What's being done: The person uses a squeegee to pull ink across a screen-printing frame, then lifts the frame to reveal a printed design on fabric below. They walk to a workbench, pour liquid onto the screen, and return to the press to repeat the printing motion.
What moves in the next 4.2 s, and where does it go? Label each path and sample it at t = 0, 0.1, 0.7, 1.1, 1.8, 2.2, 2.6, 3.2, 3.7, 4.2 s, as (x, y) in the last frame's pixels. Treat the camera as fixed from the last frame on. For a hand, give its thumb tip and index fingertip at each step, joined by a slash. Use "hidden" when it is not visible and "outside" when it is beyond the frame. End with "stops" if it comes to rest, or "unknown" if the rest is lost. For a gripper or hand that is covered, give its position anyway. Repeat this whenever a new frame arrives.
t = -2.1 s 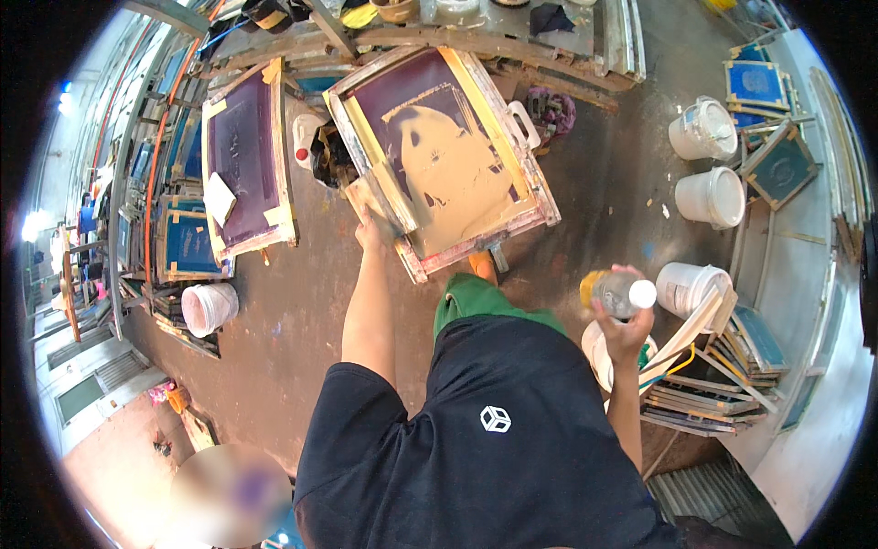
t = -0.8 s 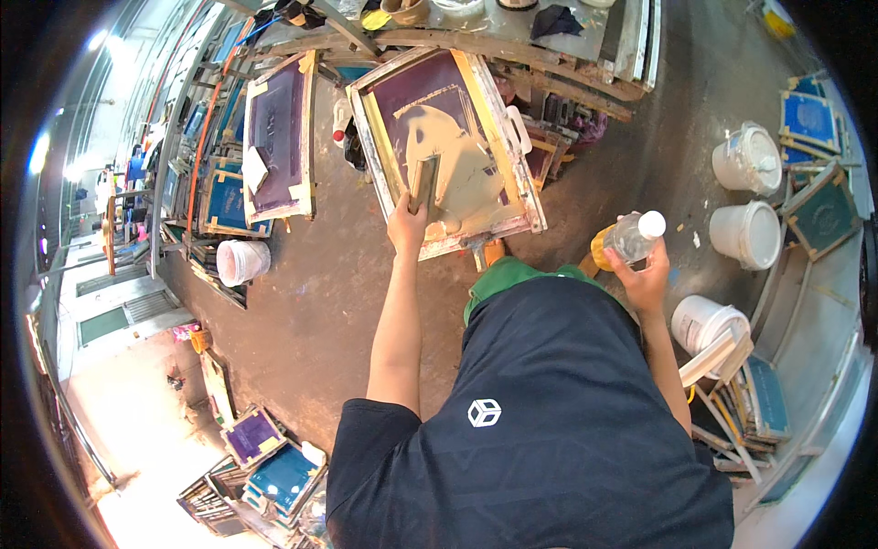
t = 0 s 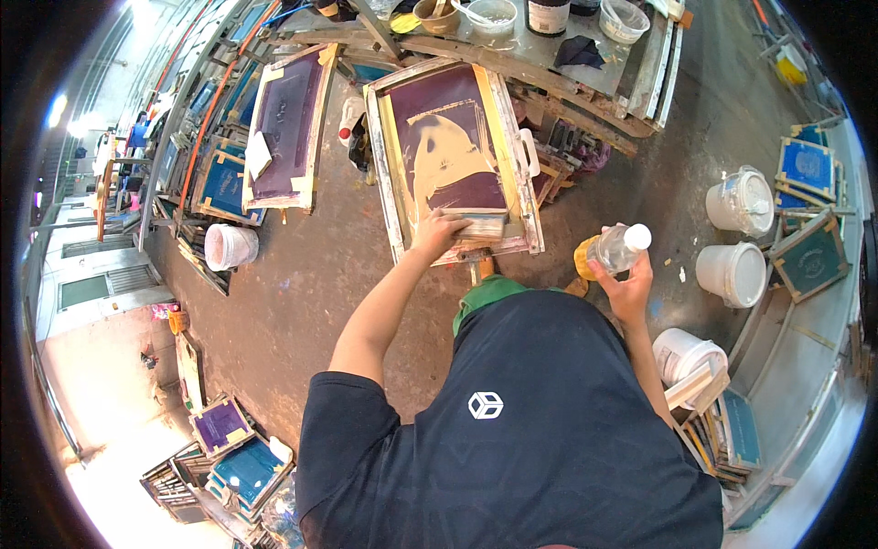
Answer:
wooden squeegee: (471, 224) (460, 227) (486, 187) (414, 201) (401, 213) (428, 208) (494, 196) (461, 197) (399, 211) (475, 181)
clear plastic bottle with white cap: (610, 251) (618, 248) (586, 231) (543, 219) (551, 208) (552, 215) (559, 215) (554, 217) (546, 211) (562, 211)
left hand: (455, 230)/(465, 217) (435, 233)/(439, 220) (486, 199)/(481, 196) (421, 214)/(411, 215) (407, 222)/(397, 214) (433, 216)/(423, 212) (490, 206)/(485, 204) (458, 208)/(448, 211) (406, 219)/(397, 219) (479, 192)/(473, 192)
right hand: (594, 259)/(618, 228) (601, 258)/(626, 226) (577, 256)/(590, 209) (550, 240)/(546, 203) (533, 213)/(533, 211) (547, 233)/(542, 205) (558, 239)/(569, 198) (563, 238)/(556, 199) (537, 227)/(528, 204) (561, 233)/(572, 194)

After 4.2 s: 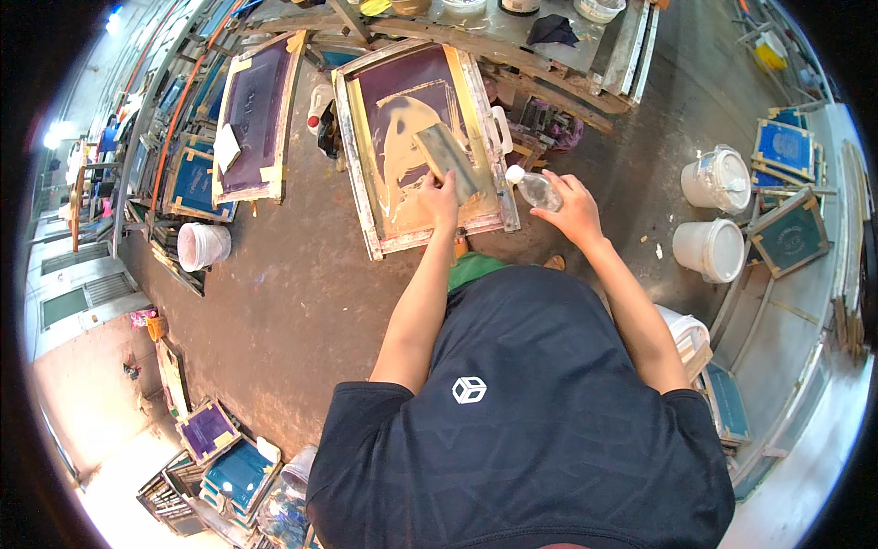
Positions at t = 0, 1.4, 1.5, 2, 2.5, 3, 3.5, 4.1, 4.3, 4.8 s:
purple printing screen with tan ink and white handle: (423, 143) (423, 143) (423, 143) (423, 143) (423, 143) (423, 143) (431, 140) (356, 202) (272, 238) (195, 316)
wooden squeegee: (447, 162) (441, 208) (411, 193) (445, 160) (367, 202) (389, 174) (387, 194) (313, 272) (266, 315) (214, 376)
clear plastic bottle with white cap: (536, 189) (572, 213) (584, 219) (616, 229) (639, 106) (573, 24) stops
left hand: (451, 173)/(445, 173) (408, 211)/(415, 197) (391, 212)/(392, 199) (450, 174)/(446, 170) (383, 212)/(373, 208) (389, 188)/(389, 194) (371, 191)/(384, 199) (292, 274)/(310, 280) (249, 324)/(267, 324) (205, 388)/(218, 384)
right hand: (537, 211)/(547, 172) (557, 229)/(579, 194) (566, 231)/(590, 199) (595, 237)/(621, 210) (606, 118)/(628, 91) (566, 38)/(589, 27) (504, 135)/(525, 124) (451, 179)/(457, 173) (345, 193)/(349, 183) (214, 262)/(214, 258)

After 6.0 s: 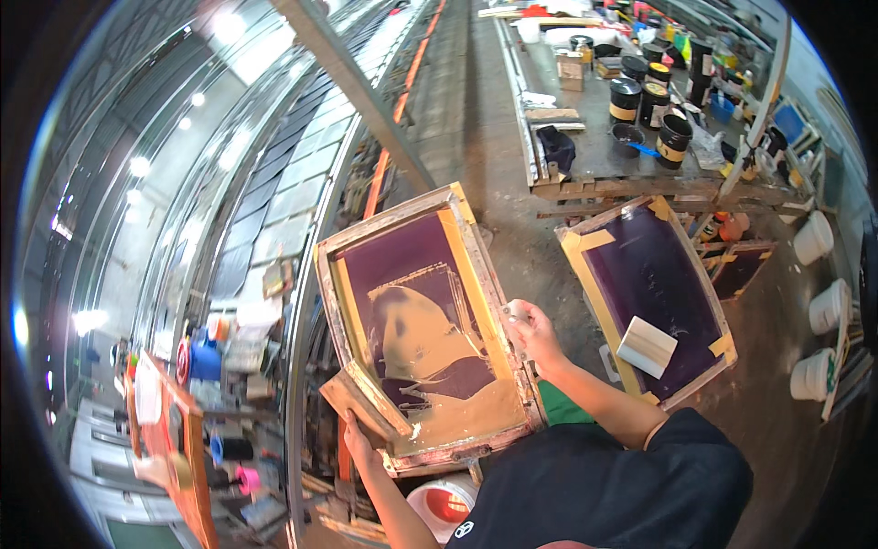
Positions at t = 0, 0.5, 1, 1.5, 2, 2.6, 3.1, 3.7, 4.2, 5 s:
purple printing screen with tan ink and white handle: (425, 332) (443, 157) (462, 69) (462, 43) (431, 42) (433, 20) (434, 11) outside outside outside
wooden squeegee: (365, 404) (377, 207) (411, 96) (420, 63) (393, 62) (402, 32) (409, 23) (421, 5) (420, 4) outside
left hand: (341, 411)/(354, 405) (358, 201)/(372, 211) (398, 91)/(408, 99) (409, 60)/(415, 68) (385, 55)/(387, 65) (396, 26)/(398, 35) (403, 18)/(404, 25) (416, 1)/(418, 7) (416, 1)/(417, 6) outside
right hand: (508, 315)/(511, 299) (515, 158)/(523, 153) (507, 62)/(511, 62) (488, 37)/(491, 37) (454, 29)/(455, 31) (450, 10)/(450, 12) (449, 2)/(449, 4) outside stops

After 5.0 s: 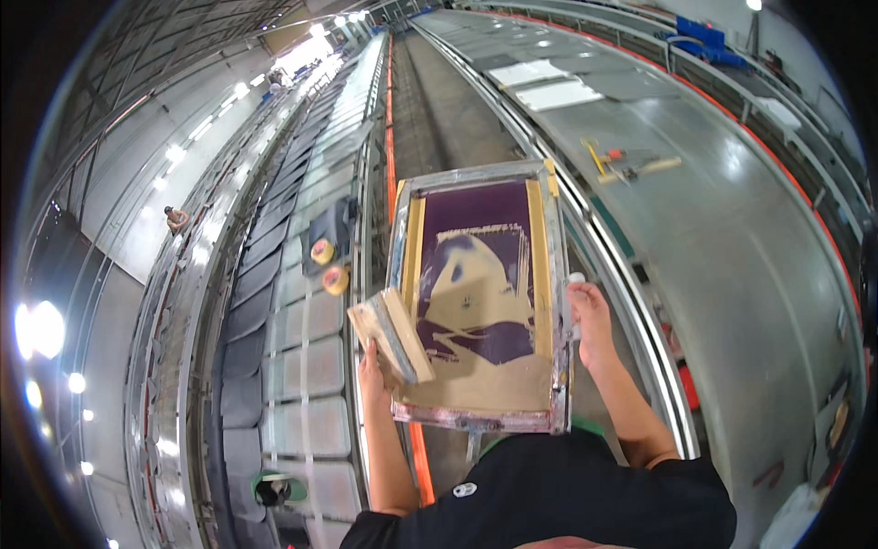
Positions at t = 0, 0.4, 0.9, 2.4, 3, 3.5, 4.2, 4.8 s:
purple printing screen with tan ink and white handle: (476, 295) (448, 240) (447, 168) (492, 66) (522, 84) stops
wooden squeegee: (391, 338) (380, 284) (384, 181) (456, 59) (502, 76) (496, 71) (499, 71) (509, 81)
left hand: (370, 355)/(386, 356) (361, 286)/(376, 290) (370, 176)/(379, 185) (449, 54)/(454, 61) (498, 70)/(502, 79) (493, 70)/(494, 71) (494, 74)/(493, 72) (505, 83)/(505, 81)
right hand: (574, 314)/(575, 308) (514, 210)/(515, 209) (491, 143)/(492, 144) (505, 52)/(515, 55) (541, 87)/(545, 88) (534, 86)/(539, 87) stops

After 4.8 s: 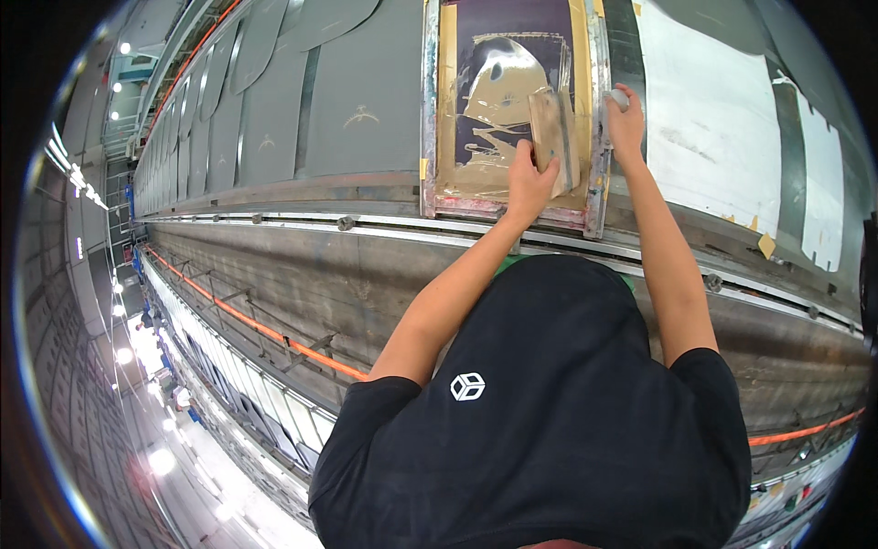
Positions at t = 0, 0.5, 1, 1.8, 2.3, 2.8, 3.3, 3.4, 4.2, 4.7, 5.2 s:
wooden squeegee: (551, 140) (436, 145) (536, 155) (480, 155) (521, 193) (477, 156) (513, 171) (511, 175) (516, 167) (527, 85) (517, 186)
left hand: (556, 160)/(540, 152) (444, 166)/(431, 164) (510, 163)/(531, 144) (449, 164)/(460, 146) (494, 202)/(523, 183) (451, 169)/(448, 151) (491, 170)/(504, 156) (493, 159)/(507, 148) (479, 166)/(499, 151) (492, 87)/(503, 73) (478, 189)/(494, 168)
right hand: (610, 98)/(617, 87) (609, 96)/(618, 86) (608, 96)/(617, 86) (606, 96)/(615, 87) (608, 96)/(617, 86) (608, 93)/(617, 86) (610, 105)/(622, 90) (615, 102)/(626, 83) (551, 192)/(544, 163) (562, 96)/(558, 81) (553, 212)/(548, 175)

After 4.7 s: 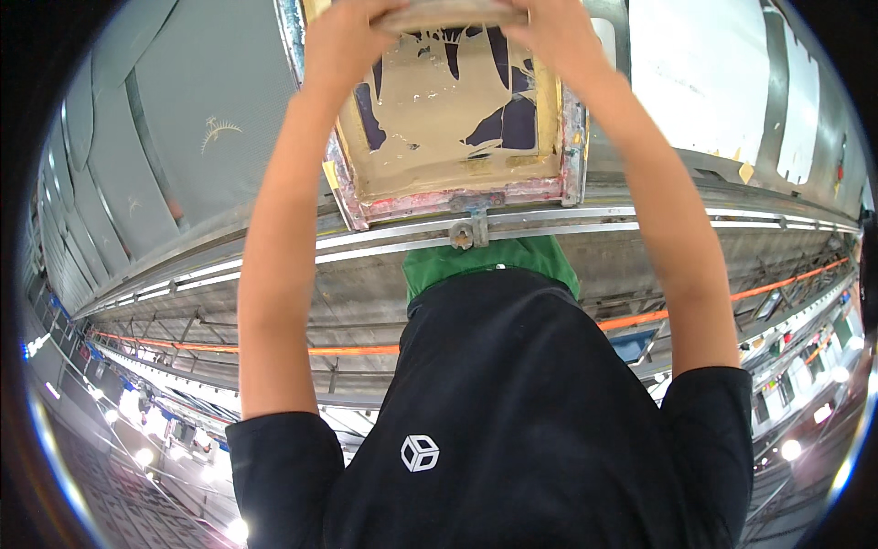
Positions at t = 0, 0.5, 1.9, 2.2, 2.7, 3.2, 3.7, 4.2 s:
purple printing screen with tan ink and white handle: (446, 75) (446, 75) (446, 75) (446, 75) (446, 75) (446, 75) (433, 41) (440, 49)
wooden squeegee: (450, 14) (467, 166) (452, 159) (446, 22) (452, 89) (464, 193) (443, 218) (346, 14)
left hand: (393, 28)/(406, 3) (413, 181)/(429, 151) (402, 176)/(421, 146) (374, 39)/(400, 7) (394, 100)/(412, 78) (426, 221)/(442, 181) (412, 241)/(423, 211) (334, 65)/(325, 31)
right hand: (510, 22)/outside (520, 186)/(509, 145) (522, 178)/(505, 137) (520, 37)/(500, 2) (514, 110)/(505, 75) (509, 214)/(492, 184) (566, 7)/outside (574, 7)/outside

